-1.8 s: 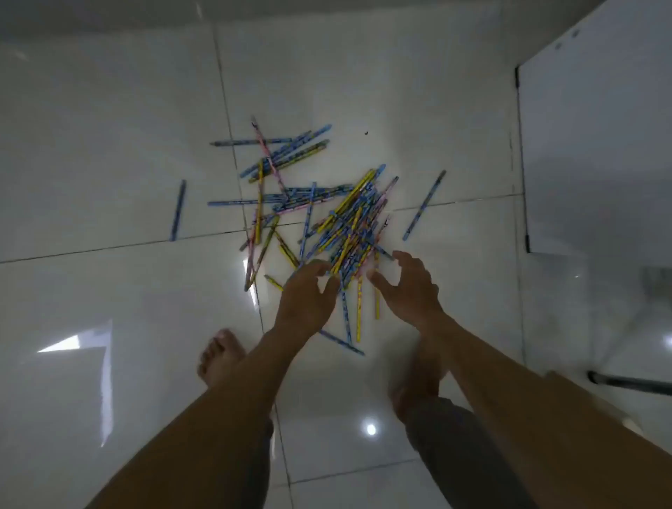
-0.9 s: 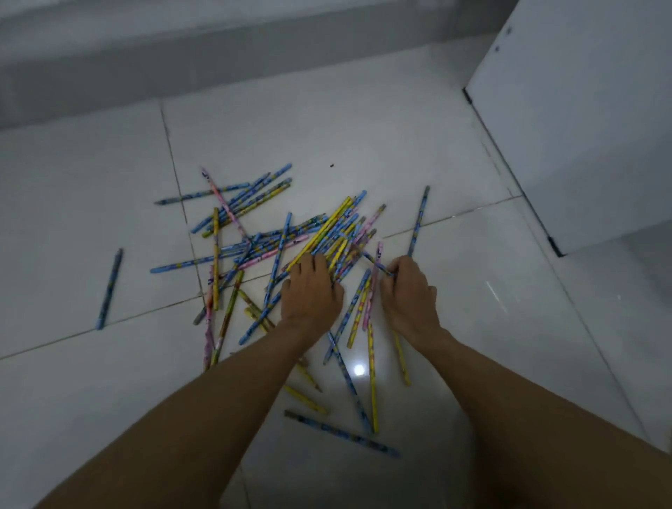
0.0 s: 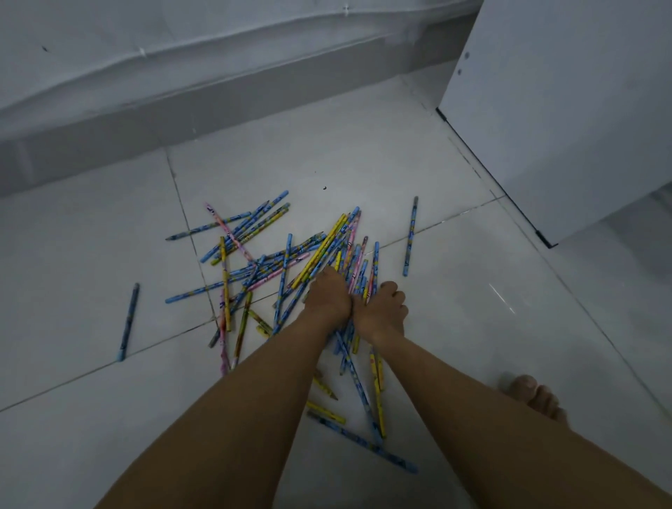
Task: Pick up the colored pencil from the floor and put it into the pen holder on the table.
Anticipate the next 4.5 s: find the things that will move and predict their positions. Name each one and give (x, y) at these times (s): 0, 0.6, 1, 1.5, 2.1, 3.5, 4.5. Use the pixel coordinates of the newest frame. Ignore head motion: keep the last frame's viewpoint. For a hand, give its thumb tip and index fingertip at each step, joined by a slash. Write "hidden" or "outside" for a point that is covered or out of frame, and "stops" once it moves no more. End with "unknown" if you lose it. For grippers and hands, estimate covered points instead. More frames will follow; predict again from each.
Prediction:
bunch of colored pencils: (331, 278) (310, 263) (306, 263) (301, 265) (310, 209) outside hidden
bunch of colored pencils: (363, 294) (351, 298) (348, 296) (356, 284) (349, 215) outside hidden
left hand: (346, 292)/(328, 271) (320, 260)/(314, 270) (317, 260)/(311, 270) (312, 260)/(307, 269) (320, 209)/(318, 224) outside unknown
right hand: (356, 291)/(382, 288) (332, 295)/(366, 278) (335, 288)/(362, 276) (346, 282)/(362, 273) (330, 186)/(338, 195) outside unknown

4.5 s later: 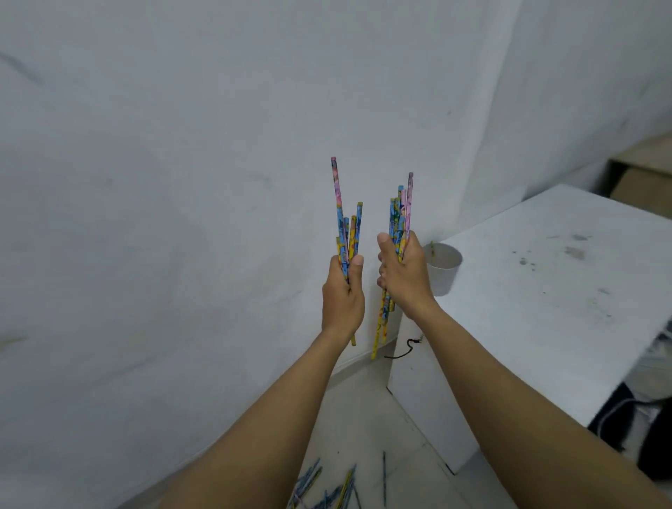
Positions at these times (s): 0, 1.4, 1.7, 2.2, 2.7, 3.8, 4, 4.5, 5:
bunch of colored pencils: (348, 260) (435, 216) (436, 224) (440, 234) hidden (426, 262) (426, 262) hidden hidden
bunch of colored pencils: (395, 262) (458, 203) (455, 216) (449, 230) hidden (432, 260) (432, 260) hidden hidden
left hand: (358, 256)/(359, 266) (437, 224)/(434, 223) (435, 229)/(434, 229) (433, 222)/(435, 220) (422, 229)/(422, 228) (320, 404)/(325, 402) (301, 440)/(306, 436) outside outside
right hand: (380, 232)/(388, 247) (441, 211)/(444, 209) (439, 222)/(441, 225) (443, 225)/(442, 221) (430, 227)/(425, 227) (339, 409)/(333, 407) (331, 440)/(326, 437) outside outside

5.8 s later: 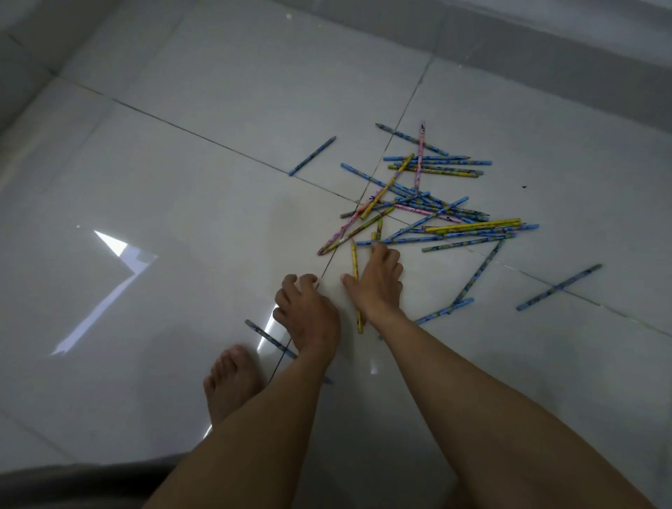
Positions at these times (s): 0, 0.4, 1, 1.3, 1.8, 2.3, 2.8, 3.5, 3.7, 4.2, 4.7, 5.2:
bunch of mostly yellow pencils: (365, 278) (350, 285) (346, 270) (351, 273) (348, 271) (348, 266) (345, 258) (357, 263) (358, 263) (361, 261) (361, 248) (368, 217)
bunch of blue and yellow pencils: (467, 228) (467, 228) (467, 228) (467, 228) (471, 229) (461, 220) (446, 228) (453, 235) (453, 237) (455, 226) (454, 214) (441, 206)
left hand: (316, 300)/(313, 280) (306, 311)/(298, 290) (367, 272)/(332, 266) (357, 274)/(338, 264) (348, 269)/(342, 261) (357, 257)/(352, 249) (350, 249)/(352, 239) (393, 276)/(379, 244) (387, 264)/(374, 252) (374, 256)/(371, 248) (358, 249)/(362, 242) (372, 224)/(369, 222)
right hand: (343, 275)/(373, 247) (341, 279)/(354, 257) (383, 269)/(386, 252) (416, 252)/(437, 243) (452, 221)/(495, 244) (454, 182)/(500, 234) (450, 212)/(480, 226) (444, 221)/(479, 227) (447, 222)/(472, 229) (458, 211)/(476, 212) (446, 192)/(456, 197) (429, 179)/(431, 191)

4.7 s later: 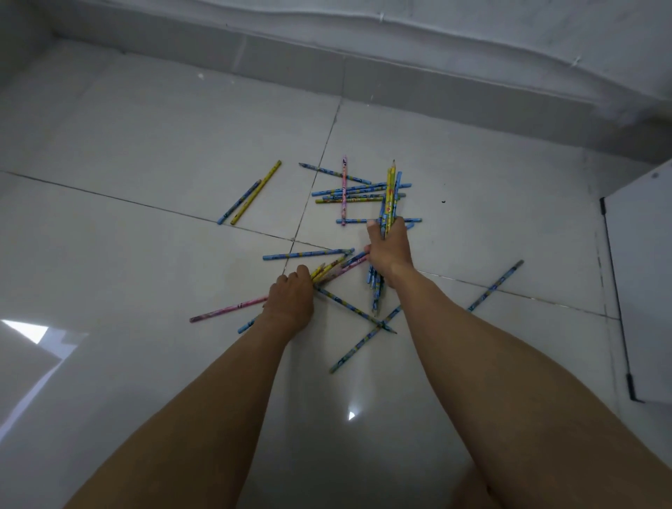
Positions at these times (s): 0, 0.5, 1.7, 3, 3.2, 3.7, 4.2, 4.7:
bunch of mostly yellow pencils: (302, 285) (301, 253) outside hidden hidden hidden hidden hidden
bunch of blue and yellow pencils: (386, 236) (371, 232) outside hidden hidden hidden hidden hidden
left hand: (299, 287)/(303, 279) (307, 260)/(304, 258) outside unknown
right hand: (373, 217)/(384, 220) (352, 208)/(358, 219) outside unknown

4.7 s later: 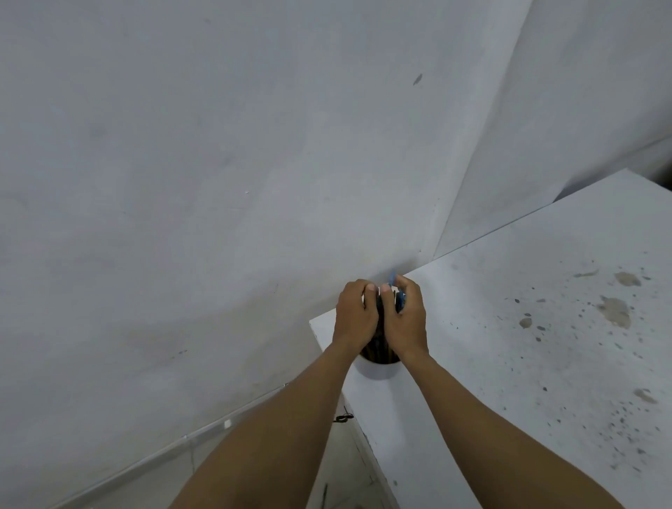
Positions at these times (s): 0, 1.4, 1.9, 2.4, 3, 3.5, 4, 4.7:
bunch of mostly yellow pencils: (372, 310) (350, 356) (350, 356) hidden hidden hidden hidden hidden
bunch of blue and yellow pencils: (395, 304) (369, 357) (369, 357) hidden hidden hidden hidden hidden
left hand: (370, 285)/(377, 292) outside outside outside outside outside outside outside
right hand: (385, 285)/(388, 277) outside outside outside outside outside outside outside

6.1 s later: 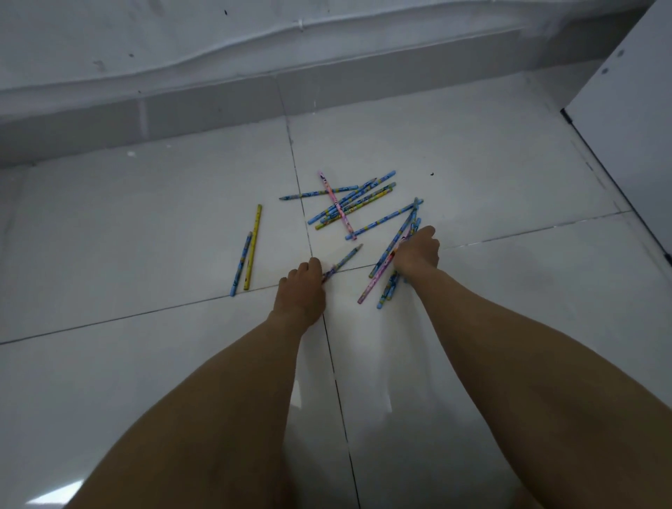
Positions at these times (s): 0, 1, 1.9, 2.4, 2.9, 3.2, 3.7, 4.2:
bunch of blue and pink pencils: (400, 264) (383, 246) (393, 250) (392, 246) (392, 248) (395, 249) (396, 252) (390, 248)
bunch of mixed colored pencils: (350, 203) (292, 260) (314, 228) (330, 205) (350, 209) (354, 216) stops
left hand: (315, 281)/(316, 274) (296, 262)/(284, 250) (305, 239)/(308, 235) (325, 199)/(316, 189) (377, 216)/(341, 204) (352, 222)/(345, 212) (348, 223)/(341, 221) (348, 231)/(342, 224)
right hand: (405, 244)/(423, 235) (379, 223)/(404, 212) (392, 229)/(410, 216) (391, 224)/(403, 215) (383, 223)/(400, 215) (386, 230)/(408, 221) (394, 239)/(410, 226) (391, 244)/(403, 231)

